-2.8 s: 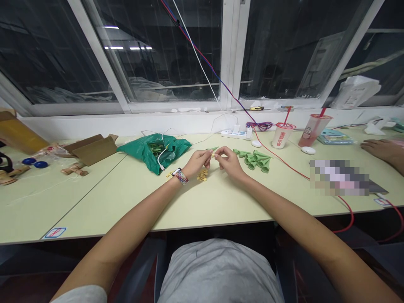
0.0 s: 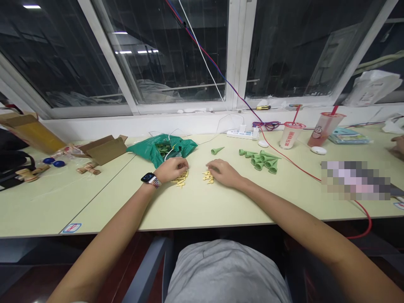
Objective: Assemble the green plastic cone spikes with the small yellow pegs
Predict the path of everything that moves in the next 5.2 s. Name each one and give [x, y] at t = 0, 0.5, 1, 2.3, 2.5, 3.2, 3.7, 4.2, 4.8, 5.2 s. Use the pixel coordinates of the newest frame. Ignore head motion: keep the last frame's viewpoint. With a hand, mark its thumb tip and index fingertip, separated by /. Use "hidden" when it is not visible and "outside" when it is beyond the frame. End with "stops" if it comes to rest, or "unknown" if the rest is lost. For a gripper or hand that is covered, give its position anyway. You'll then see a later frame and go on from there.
green plastic cone: [217, 151] [213, 152] [212, 152] [256, 129] [249, 140] hidden hidden hidden hidden hidden
small yellow peg: hidden hidden hidden hidden hidden [206, 156] [213, 159] [215, 161] [211, 157] [212, 160]
left hand: [187, 168]/[188, 170] [187, 167]/[189, 168] [194, 163]/[196, 163] [196, 142]/[196, 147] [204, 147]/[203, 151] [211, 155]/[210, 158] [217, 160]/[217, 160] [217, 162]/[215, 161] [212, 156]/[210, 162] [214, 157]/[209, 166]
right hand: [212, 169]/[207, 166] [219, 151]/[215, 150] [218, 155]/[214, 153] [249, 131]/[249, 128] [249, 143]/[246, 139] [246, 143]/[245, 145] [215, 160]/[214, 159] [215, 157]/[219, 166] [209, 156]/[211, 163] [209, 160]/[213, 167]

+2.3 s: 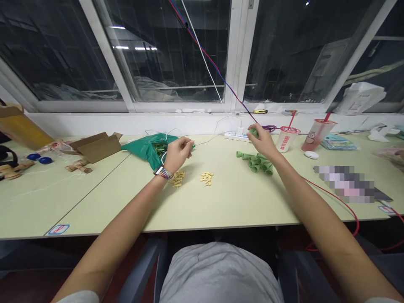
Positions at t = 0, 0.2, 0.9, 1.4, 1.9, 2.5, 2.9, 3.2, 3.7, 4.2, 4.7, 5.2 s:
green plastic cone: [254, 132] [247, 143] hidden hidden hidden hidden hidden hidden hidden hidden hidden hidden
small yellow peg: hidden hidden [204, 157] [210, 161] [212, 163] [209, 158] [210, 162] [211, 163] stops
left hand: [194, 143]/[194, 149] [202, 148]/[200, 153] [208, 156]/[208, 160] [214, 162]/[214, 161] [215, 164]/[212, 163] [210, 157]/[208, 163] [212, 159]/[206, 167] [212, 158]/[204, 169] [211, 163]/[209, 165] [212, 159]/[203, 170] [212, 160]/[207, 170] [213, 161]/[210, 167]
right hand: [246, 134]/[247, 131] [246, 146]/[242, 142] [243, 146]/[242, 147] [212, 162]/[211, 160] [213, 159]/[216, 168] [207, 158]/[209, 165] [207, 162]/[210, 168] [209, 167]/[215, 171] [214, 162]/[216, 165] [212, 169]/[216, 172] stops

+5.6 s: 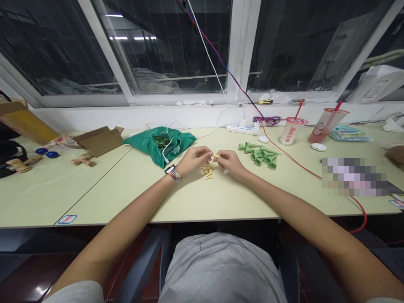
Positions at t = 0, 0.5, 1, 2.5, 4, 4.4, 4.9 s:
small yellow peg: [214, 157] [214, 155] [215, 158] [213, 156] [186, 156] hidden hidden
left hand: [214, 154]/[213, 156] [215, 158]/[215, 157] [212, 154]/[209, 161] [213, 159]/[215, 156] [186, 157]/[185, 158] [176, 167]/[177, 165] [191, 174]/[193, 170]
right hand: [214, 158]/[216, 163] [212, 159]/[216, 164] [214, 160]/[218, 165] [213, 160]/[217, 166] [202, 176]/[198, 178] [202, 175]/[198, 172] [204, 172]/[201, 173]

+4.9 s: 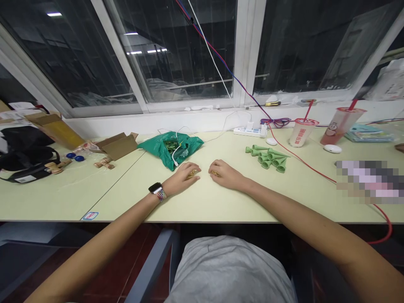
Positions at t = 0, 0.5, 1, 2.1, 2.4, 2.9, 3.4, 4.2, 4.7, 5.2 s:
green plastic cone: [280, 167] [280, 167] [280, 167] [280, 167] [280, 167] [282, 169] [284, 171] [253, 157] [213, 145] [193, 142]
left hand: [199, 176]/[201, 172] [200, 169]/[200, 170] [201, 169]/[201, 170] [197, 163]/[198, 164] [195, 162]/[196, 162] [193, 159]/[194, 162] [191, 158]/[194, 161] [194, 157]/[196, 155] [210, 140]/[212, 137] [192, 135]/[193, 134]
right hand: [212, 174]/[209, 175] [215, 171]/[211, 173] [212, 172]/[209, 171] [214, 171]/[210, 165] [215, 170]/[211, 164] [270, 157]/[267, 153] [291, 169]/[282, 166] [254, 160]/[256, 156] [211, 142]/[213, 146] [202, 171]/[198, 172]

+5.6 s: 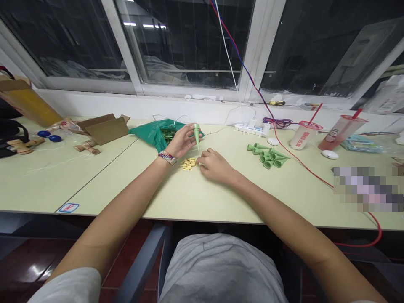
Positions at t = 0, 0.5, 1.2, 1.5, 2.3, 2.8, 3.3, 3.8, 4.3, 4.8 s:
green plastic cone: [196, 135] [195, 134] [206, 140] [208, 143] [209, 144] [209, 145] [210, 148] [211, 149] [211, 148] [209, 145]
left hand: [196, 126]/[196, 126] [194, 126]/[195, 126] [203, 135]/[206, 132] [205, 137]/[208, 134] [206, 140]/[208, 136] [207, 143]/[208, 139] [208, 145]/[209, 141] [209, 145]/[209, 142] [210, 141]/[210, 142] [214, 146]/[214, 140]
right hand: [203, 165]/[198, 166] [204, 162]/[201, 163] [215, 143]/[212, 142] [215, 142]/[213, 141] [214, 141]/[215, 141] [213, 143]/[213, 143] [213, 146]/[213, 147] [213, 146]/[214, 148] [215, 144]/[216, 145] [223, 143]/[221, 145]

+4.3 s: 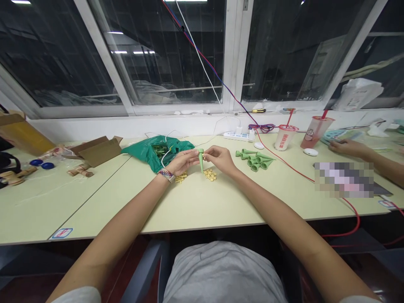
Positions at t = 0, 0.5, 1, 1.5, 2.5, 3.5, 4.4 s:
small yellow peg: hidden hidden hidden [209, 170] [213, 157] [206, 157] [207, 157]
left hand: [200, 153]/[200, 153] [203, 157]/[203, 152] [203, 156]/[202, 154] [203, 156]/[201, 154] [204, 158]/[203, 154] [208, 160]/[206, 157] [208, 161]/[207, 155]
right hand: [203, 155]/[205, 155] [212, 153]/[211, 155] [212, 170]/[207, 171] [214, 167]/[208, 171] [214, 160]/[212, 155] [207, 157]/[208, 156] [209, 155]/[210, 161]

